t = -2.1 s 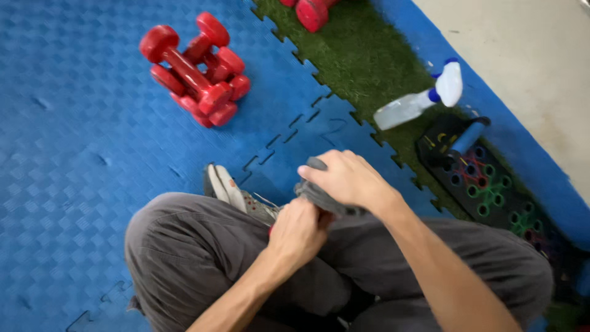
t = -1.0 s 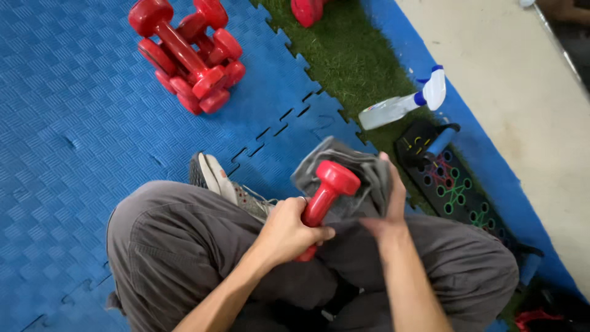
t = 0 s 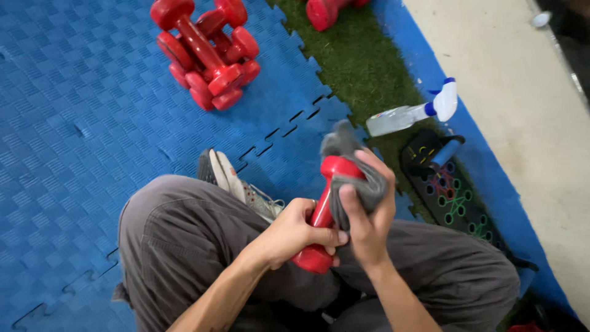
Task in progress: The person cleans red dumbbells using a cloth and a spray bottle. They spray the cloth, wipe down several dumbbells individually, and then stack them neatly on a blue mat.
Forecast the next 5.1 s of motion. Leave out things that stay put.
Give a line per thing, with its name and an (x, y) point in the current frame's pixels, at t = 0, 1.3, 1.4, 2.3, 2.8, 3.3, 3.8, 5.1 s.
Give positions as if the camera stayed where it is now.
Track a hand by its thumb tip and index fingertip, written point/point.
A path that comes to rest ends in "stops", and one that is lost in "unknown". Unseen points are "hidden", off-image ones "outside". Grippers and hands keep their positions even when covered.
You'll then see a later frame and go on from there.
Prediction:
gray cloth: (358, 180) (342, 171) stops
small glossy red dumbbell: (325, 212) (280, 170) (274, 165) (240, 34) (227, 16) stops
larger pinkish-red dumbbell: (332, 6) (332, 6) (332, 6) (332, 6) (332, 6) (332, 6) (332, 6) (356, 29)
left hand: (347, 248)/(339, 241) (312, 183)/(300, 182) (306, 175)/(292, 174) outside outside outside (318, 57)/(321, 52) (328, 84)/(329, 55)
right hand: (355, 187)/(361, 160) (353, 162)/(354, 148) (343, 161)/(340, 150) (237, 94)/(249, 63) (233, 58)/(250, 38) (236, 59)/(250, 36) (307, 30)/(307, 24) (334, 43)/(332, 29)

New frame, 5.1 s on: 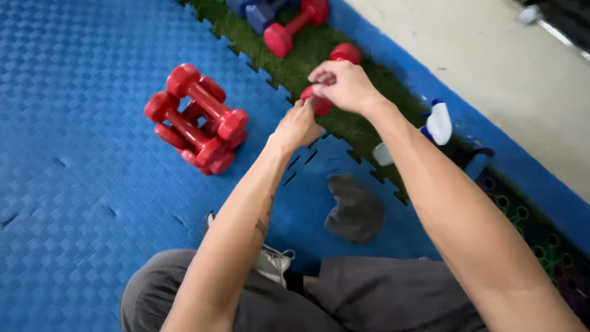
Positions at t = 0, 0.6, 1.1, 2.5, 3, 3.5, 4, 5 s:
gray cloth: (355, 210) (355, 210) (355, 210) (297, 233) (283, 241) (296, 236) (310, 224) (302, 231)
larger pinkish-red dumbbell: (330, 81) (338, 84) (349, 129) (284, 208) (283, 200) (293, 196) (289, 203) (295, 187)
left hand: (318, 133)/(316, 106) (324, 120)/(322, 97) (348, 112)/(336, 125) (299, 184)/(289, 190) (299, 180)/(289, 187) (318, 190)/(305, 185) (316, 192)/(299, 186) (310, 173)/(297, 174)
right hand: (312, 98)/(308, 86) (318, 119)/(320, 95) (348, 134)/(345, 116) (295, 246)/(301, 216) (285, 239)/(300, 208) (277, 234)/(282, 209) (290, 229)/(298, 206) (299, 264)/(293, 238)

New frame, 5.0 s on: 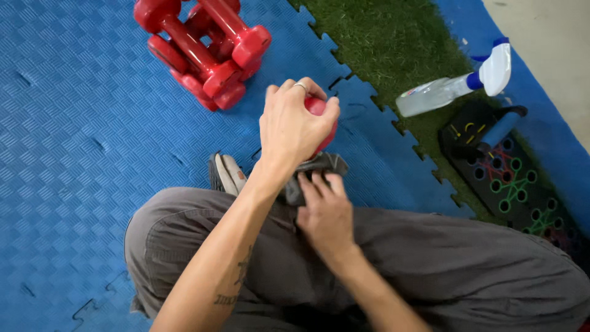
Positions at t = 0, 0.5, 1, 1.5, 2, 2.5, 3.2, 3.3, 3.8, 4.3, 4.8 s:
gray cloth: (313, 175) (327, 189) (390, 150) (338, 134) (326, 134) (302, 161) (305, 133) (310, 138) (407, 132) (323, 108) (318, 156)
larger pinkish-red dumbbell: (318, 124) (312, 158) (308, 158) (310, 157) (324, 164) (309, 129) (285, 163) (282, 160) (324, 155) (310, 149) (314, 179)
left hand: (336, 109)/(318, 110) (321, 194)/(325, 148) (324, 203)/(325, 124) (338, 177)/(331, 156) (347, 181)/(329, 175) (334, 167)/(332, 154) (326, 170)/(324, 156) (325, 172)/(323, 158) (338, 173)/(341, 151) (311, 190)/(293, 125) (310, 186)/(302, 154)
right hand: (307, 209)/(302, 182) (327, 180)/(320, 169) (399, 153)/(399, 161) (345, 172)/(348, 121) (324, 124)/(320, 134) (310, 147)/(316, 110) (315, 122)/(321, 107) (298, 131)/(311, 106) (452, 114)/(426, 105) (326, 101)/(315, 112) (331, 162)/(320, 148)

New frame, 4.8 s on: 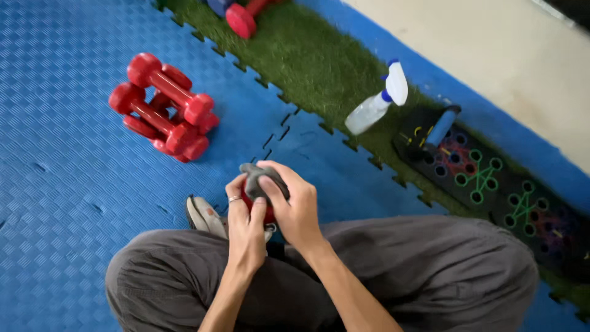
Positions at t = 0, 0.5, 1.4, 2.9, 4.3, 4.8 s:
gray cloth: (263, 182) (325, 152) (271, 191) (269, 187) (314, 159) (321, 145)
larger pinkish-red dumbbell: (260, 201) (269, 194) (250, 173) (259, 151) (264, 168) (260, 166)
left hand: (259, 207)/(252, 183) (298, 221)/(272, 175) (266, 197)/(261, 154) (276, 152)/(254, 147) (276, 149)/(255, 144) (268, 144)/(250, 139)
right hand: (264, 184)/(260, 175) (350, 133)/(331, 128) (236, 201)/(235, 193) (250, 196)/(254, 162) (303, 176)/(311, 159) (387, 152)/(336, 118)

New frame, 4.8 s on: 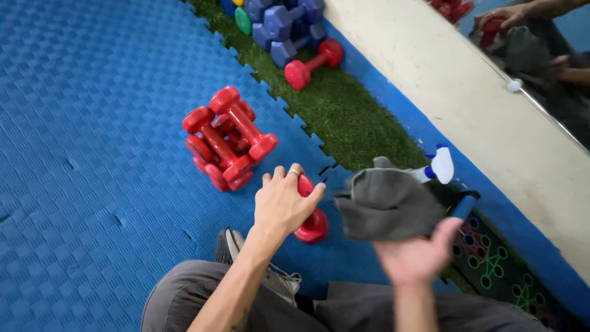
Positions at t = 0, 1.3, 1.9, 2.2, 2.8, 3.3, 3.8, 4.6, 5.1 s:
gray cloth: (387, 203) (310, 252) (305, 238) (306, 226) (310, 237) (308, 167) (340, 225) (358, 244) (358, 244)
larger pinkish-red dumbbell: (309, 208) (312, 195) (307, 184) (298, 180) (305, 185) (309, 183) (332, 187) (329, 195) (349, 204)
left hand: (324, 190)/(301, 181) (331, 198)/(308, 189) (324, 189)/(302, 183) (316, 181)/(288, 176) (324, 191)/(308, 178) (327, 180)/(301, 172) (350, 205)/(334, 169) (347, 197)/(327, 171) (358, 218)/(352, 180)
right hand: (456, 222)/(405, 182) (324, 227)/(322, 225) (320, 237)/(316, 214) (300, 238)/(313, 201) (297, 224)/(304, 202) (290, 210)/(306, 183) (318, 197)/(330, 188) (378, 257)/(379, 227) (328, 197)/(328, 185)

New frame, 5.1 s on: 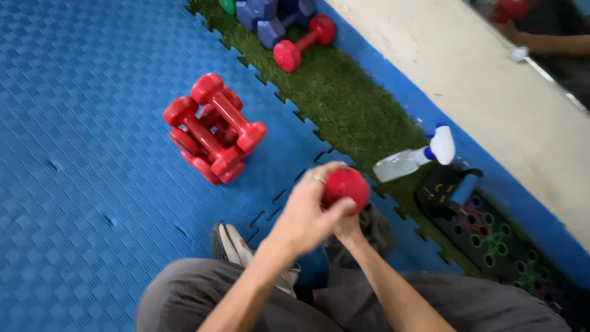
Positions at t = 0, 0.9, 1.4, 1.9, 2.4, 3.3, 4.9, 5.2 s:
small glossy red dumbbell: (229, 113) (229, 113) (229, 113) (238, 105) (325, 71) (318, 44) stops
larger pinkish-red dumbbell: (345, 192) (328, 64) (321, 55) stops
left hand: (353, 207)/(346, 167) (352, 223)/(348, 220) (304, 184)/(301, 168) (259, 148)/(247, 131) (340, 136)/(333, 98) (331, 147)/(327, 146) unknown
right hand: (324, 184)/(323, 172) (323, 61)/(330, 53) (246, 93)/(247, 97) (227, 117)/(245, 121) (314, 80)/(329, 86) (262, 80)/(259, 82) unknown

